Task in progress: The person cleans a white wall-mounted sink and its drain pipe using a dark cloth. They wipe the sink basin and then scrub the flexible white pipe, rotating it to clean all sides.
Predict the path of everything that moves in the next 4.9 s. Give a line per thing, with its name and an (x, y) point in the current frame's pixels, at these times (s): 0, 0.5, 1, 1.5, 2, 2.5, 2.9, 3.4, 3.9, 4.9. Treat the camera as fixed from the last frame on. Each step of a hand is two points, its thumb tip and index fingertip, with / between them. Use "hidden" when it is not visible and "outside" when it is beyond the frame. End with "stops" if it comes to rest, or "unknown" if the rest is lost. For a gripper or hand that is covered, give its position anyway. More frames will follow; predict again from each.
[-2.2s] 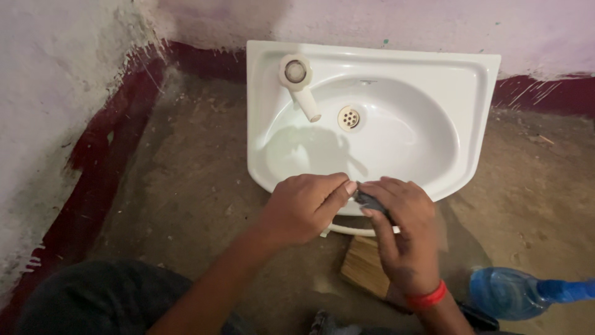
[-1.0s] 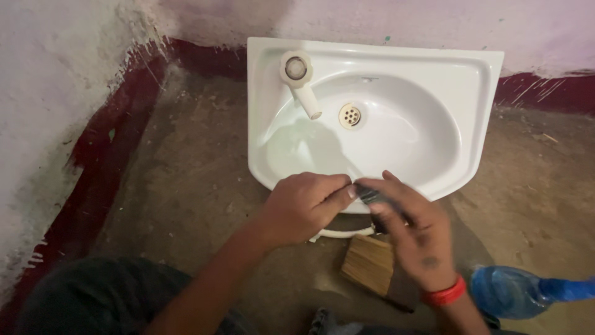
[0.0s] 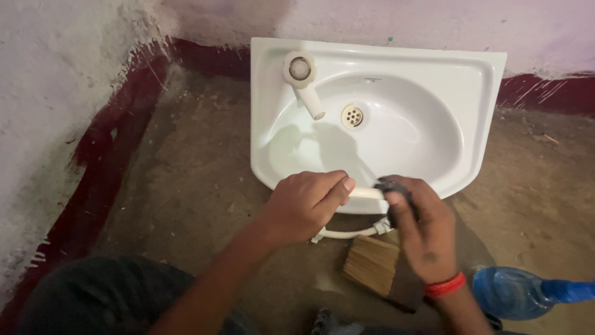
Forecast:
white flexible pipe with connectors: (363, 193) (369, 199) (366, 191) (369, 184) (372, 184) (370, 179) (367, 187) (371, 189) (382, 176) (404, 185)
dark cloth: (396, 197) (377, 198) (396, 195) (407, 194) (407, 197) (409, 193) (392, 194) (387, 194) (434, 192) (445, 205)
left hand: (349, 185)/(341, 198) (368, 193)/(353, 202) (347, 181)/(340, 194) (352, 180)/(342, 199) (353, 175)/(339, 188) (345, 170)/(334, 187) (354, 177)/(342, 196) (361, 180)/(347, 195) (352, 172)/(336, 188) (390, 185)/(362, 194)
right hand: (391, 194)/(386, 184) (386, 184)/(376, 194) (395, 201)/(399, 180) (397, 197)/(403, 175) (403, 195)/(399, 178) (401, 194)/(406, 173) (389, 199)/(389, 167) (386, 203)/(385, 166) (415, 196)/(429, 164) (429, 207)/(434, 186)

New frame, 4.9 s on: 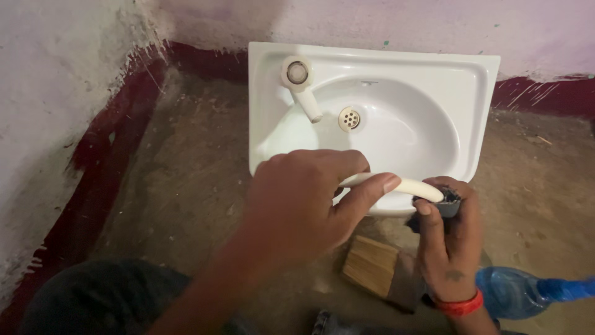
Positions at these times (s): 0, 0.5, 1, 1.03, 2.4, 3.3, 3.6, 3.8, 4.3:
white flexible pipe with connectors: (402, 185) (387, 191) (387, 195) (389, 195) (379, 185) (376, 192) (379, 186) (380, 182) (380, 188)
dark cloth: (441, 206) (401, 204) (397, 200) (400, 200) (395, 198) (387, 197) (408, 198) (410, 200) (402, 200)
left hand: (388, 185)/(360, 195) (378, 185)/(351, 197) (388, 191)/(356, 201) (385, 189)/(355, 200) (370, 176)/(345, 194) (373, 180)/(352, 198) (363, 185)/(347, 190) (359, 182)/(347, 186) (367, 190)/(362, 188)
right hand: (425, 207)/(430, 187) (388, 206)/(393, 192) (387, 206)/(391, 186) (389, 206)/(394, 186) (387, 206)/(394, 180) (383, 212)/(387, 181) (395, 204)/(402, 179) (399, 207)/(407, 180) (394, 212)/(398, 183)

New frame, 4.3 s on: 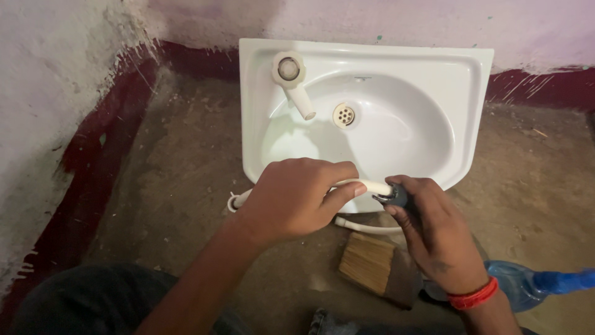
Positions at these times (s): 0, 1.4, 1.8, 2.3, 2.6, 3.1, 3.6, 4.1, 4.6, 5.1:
white flexible pipe with connectors: (374, 186) (383, 189) (406, 188) (395, 191) (373, 227) (385, 192) (387, 170) (380, 182) (381, 165) (371, 181)
dark cloth: (397, 197) (400, 199) (473, 194) (428, 190) (391, 187) (397, 180) (427, 187) (397, 190) (399, 196) (396, 192)
left hand: (361, 188)/(356, 186) (373, 191)/(368, 193) (360, 185)/(356, 191) (366, 191)/(358, 194) (370, 194)/(358, 198) (375, 191)/(360, 199) (353, 175)/(347, 183) (370, 186)/(360, 191) (356, 177)/(340, 167) (365, 186)/(353, 188)
right hand: (389, 210)/(393, 179) (401, 208)/(397, 181) (482, 179)/(481, 158) (428, 187)/(420, 173) (394, 189)/(394, 170) (398, 189)/(397, 171) (417, 193)/(429, 167) (392, 195)/(395, 174) (396, 191)/(407, 167) (388, 201)/(396, 173)

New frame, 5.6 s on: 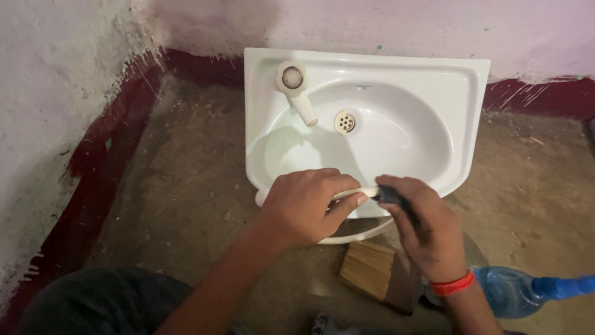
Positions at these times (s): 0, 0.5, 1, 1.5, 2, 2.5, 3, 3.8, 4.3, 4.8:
white flexible pipe with connectors: (369, 192) (375, 194) (386, 194) (371, 206) (397, 193) (368, 206) (385, 205) (367, 204) (368, 209) (356, 204)
dark cloth: (392, 198) (412, 200) (418, 202) (391, 203) (425, 196) (372, 192) (399, 191) (384, 203) (400, 212) (371, 205)
left hand: (363, 199)/(355, 196) (361, 209)/(346, 200) (360, 212)/(345, 203) (366, 219)/(348, 208) (359, 211)/(350, 187) (368, 223)/(361, 191) (365, 223)/(352, 197) (362, 217)/(350, 196) (367, 225)/(350, 202) (359, 221)/(341, 197)
right hand: (387, 206)/(388, 179) (397, 203)/(401, 169) (422, 186)/(410, 177) (400, 192)/(389, 181) (447, 178)/(422, 178) (383, 199)/(376, 190) (409, 187)/(400, 189) (384, 211)/(375, 183) (382, 207)/(383, 199) (377, 218)/(372, 195)

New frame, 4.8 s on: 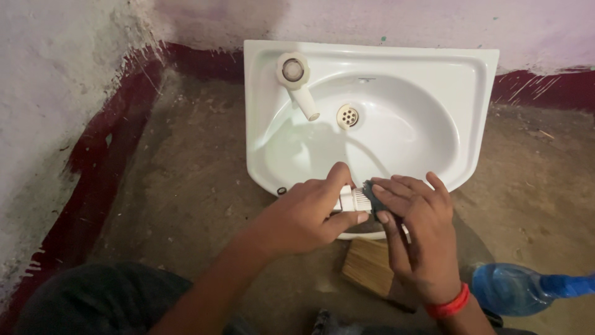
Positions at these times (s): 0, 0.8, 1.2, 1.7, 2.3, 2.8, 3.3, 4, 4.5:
white flexible pipe with connectors: (361, 199) (390, 210) (387, 206) (400, 195) (392, 186) (389, 190) (398, 189) (397, 192) (390, 192)
dark cloth: (376, 200) (408, 214) (396, 204) (427, 194) (437, 196) (412, 189) (398, 191) (430, 211) (418, 211)
left hand: (363, 216)/(344, 192) (366, 223)/(354, 199) (370, 220)/(355, 196) (361, 214)/(349, 190) (365, 207)/(353, 178) (372, 190)/(366, 186) (372, 193)/(365, 188) (381, 209)/(377, 176) (381, 222)/(380, 189)
right hand: (382, 213)/(377, 190) (420, 183)/(411, 208) (419, 187)/(405, 190) (457, 186)/(432, 181) (450, 198)/(453, 179) (414, 191)/(416, 175) (399, 200)/(405, 187) (421, 201)/(432, 192) (410, 202)/(418, 192)

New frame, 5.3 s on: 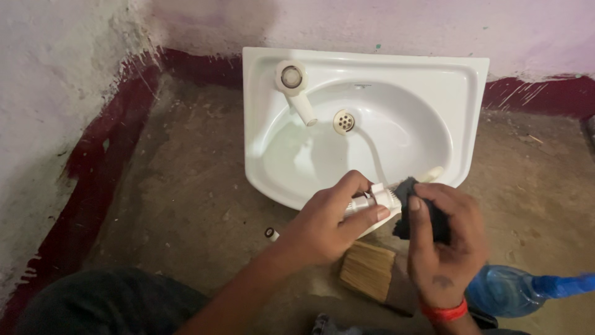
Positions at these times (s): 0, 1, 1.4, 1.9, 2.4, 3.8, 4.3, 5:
dark cloth: (420, 212) (410, 215) (409, 216) (403, 212) (403, 211) (405, 220) stops
left hand: (383, 213)/(369, 202) (379, 214)/(368, 192) (382, 215)/(368, 197) (383, 217)/(370, 196) (385, 216)/(371, 194) (381, 201)/(367, 206) (377, 199)/(365, 202) (381, 204)/(366, 206)
right hand: (413, 204)/(421, 192) (400, 206)/(406, 190) (402, 204)/(405, 189) (400, 201)/(403, 188) (398, 200)/(401, 186) (393, 210)/(400, 183) (394, 212)/(406, 203) (396, 208)/(396, 187)

